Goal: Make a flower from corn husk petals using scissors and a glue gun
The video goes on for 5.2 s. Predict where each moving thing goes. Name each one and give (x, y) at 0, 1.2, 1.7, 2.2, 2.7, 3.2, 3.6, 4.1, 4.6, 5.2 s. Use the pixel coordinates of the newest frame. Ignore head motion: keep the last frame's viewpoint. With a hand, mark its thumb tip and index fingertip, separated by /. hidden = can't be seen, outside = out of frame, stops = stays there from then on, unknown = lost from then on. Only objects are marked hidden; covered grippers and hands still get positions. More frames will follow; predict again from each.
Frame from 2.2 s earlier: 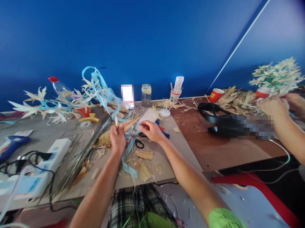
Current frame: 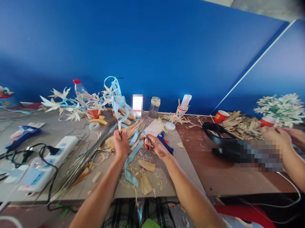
black-handled scissors: (147, 139) (151, 134) (155, 133) (152, 133) (155, 133) (154, 134) (152, 134) (151, 137) (154, 135) (155, 134)
piece of dried corn husk: (131, 129) hidden (145, 136) (147, 134) (145, 136) (146, 136) (146, 135) (145, 137) stops
husk flower bud on wire stem with trailing blue tape: (119, 127) hidden (140, 133) (138, 133) (139, 132) (136, 131) (139, 131) (138, 132) (137, 133) (136, 132)
right hand: (144, 140)/(141, 140) (146, 136)/(145, 135) (148, 134)/(151, 131) (146, 137)/(149, 131) (148, 136)/(151, 131) (149, 136)/(151, 131) (146, 137)/(150, 131) (146, 138)/(149, 132) (149, 136)/(152, 131) (149, 136)/(153, 132)

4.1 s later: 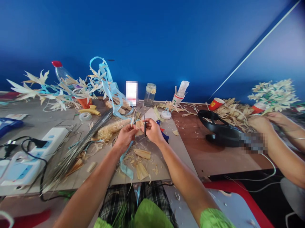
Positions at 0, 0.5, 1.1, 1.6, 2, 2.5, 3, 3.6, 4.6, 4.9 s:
black-handled scissors: (145, 125) (148, 123) (150, 122) (147, 124) (143, 134) (142, 139) (140, 137) (138, 134) (135, 134) (135, 133)
piece of dried corn husk: (140, 126) (140, 127) (140, 127) (132, 124) (127, 123) stops
husk flower bud on wire stem with trailing blue tape: (132, 122) (131, 122) (129, 121) (123, 120) (119, 120) (117, 122) (119, 121) (121, 120) stops
left hand: (140, 128)/(136, 129) (139, 128)/(135, 128) (138, 127)/(133, 128) (132, 124)/(128, 125) (128, 123)/(124, 126) (128, 122)/(123, 126) (128, 122)/(124, 126) stops
right hand: (140, 128)/(143, 121) (143, 125)/(147, 120) (144, 125)/(147, 121) (143, 127)/(142, 125) (143, 142)/(142, 141) (142, 148)/(143, 146) (138, 145)/(139, 142) (134, 143)/(136, 140) (132, 143)/(133, 140) (132, 141)/(134, 140)

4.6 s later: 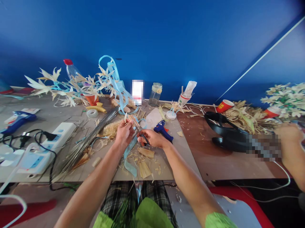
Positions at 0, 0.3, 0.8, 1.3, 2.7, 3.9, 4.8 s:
black-handled scissors: (140, 132) (139, 132) (140, 130) (141, 130) (144, 131) stops
right hand: (137, 141)/(137, 138) (136, 139)/(138, 138) (137, 139)/(140, 138) (136, 137)/(139, 136) (142, 139)/(144, 140) (144, 137)/(145, 138) (142, 137)/(143, 137)

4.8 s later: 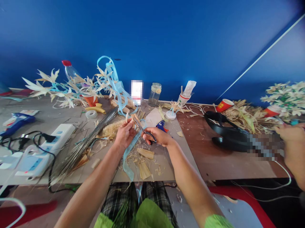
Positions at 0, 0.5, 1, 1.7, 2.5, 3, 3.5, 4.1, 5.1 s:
black-handled scissors: (144, 131) (144, 131) (144, 129) (142, 130) (142, 129) (145, 126) (155, 120) (151, 122) (150, 125)
piece of dried corn husk: (135, 119) (136, 119) (138, 120) (137, 121) (138, 121) (138, 123) (143, 124) (143, 127) (140, 125)
husk flower bud on wire stem with trailing blue tape: (127, 118) (127, 118) (129, 118) (129, 119) (130, 119) (130, 119) (135, 120) stops
left hand: (135, 121)/(133, 120) (135, 121)/(133, 119) (139, 123)/(137, 121) (139, 124)/(137, 125) (139, 123)/(137, 125) (138, 122)/(136, 125) (143, 125)/(140, 128) stops
right hand: (142, 138)/(143, 138) (141, 138)/(144, 139) (139, 134)/(142, 135) (136, 133)/(141, 138) (137, 133)/(141, 136) (141, 128)/(143, 133) (148, 123)/(150, 118) (146, 128)/(148, 122) (143, 131)/(146, 123)

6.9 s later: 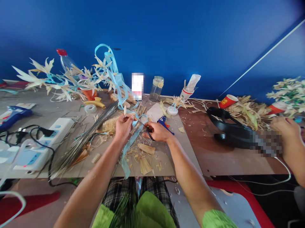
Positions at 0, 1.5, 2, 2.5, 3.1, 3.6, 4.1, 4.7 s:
black-handled scissors: (145, 126) (144, 127) (144, 126) (148, 125) (147, 130) (149, 130) stops
right hand: (143, 136)/(143, 129) (141, 135)/(142, 130) (141, 135)/(143, 131) (142, 131)/(145, 129) (146, 137)/(146, 136) (148, 136)/(148, 137) (149, 137)/(149, 137) (151, 137)/(150, 137)

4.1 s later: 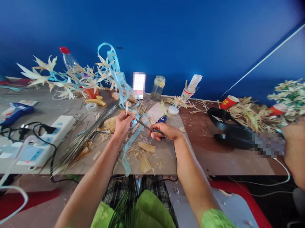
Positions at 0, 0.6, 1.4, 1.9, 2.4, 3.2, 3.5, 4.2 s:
black-handled scissors: (150, 129) (151, 129) (152, 130) (152, 130) (151, 124) (147, 123) (143, 128) (144, 134)
piece of dried corn husk: (132, 114) (132, 114) (132, 115) (133, 115) (130, 113) (137, 113) (137, 115) (144, 118)
husk flower bud on wire stem with trailing blue tape: (127, 109) (127, 109) (128, 109) (129, 109) (125, 108) (132, 109) (132, 109) (137, 110)
left hand: (136, 115)/(133, 117) (136, 116)/(133, 117) (136, 116)/(134, 118) (136, 118)/(134, 119) (133, 113)/(131, 114) (140, 115)/(139, 116) (140, 116)/(139, 116) (142, 118)/(142, 119)
right hand: (150, 135)/(150, 136) (152, 135)/(151, 136) (152, 137)/(151, 136) (152, 139)/(153, 137) (147, 130)/(148, 127) (144, 129)/(148, 123) (145, 132)/(147, 122) (148, 122)/(146, 117)

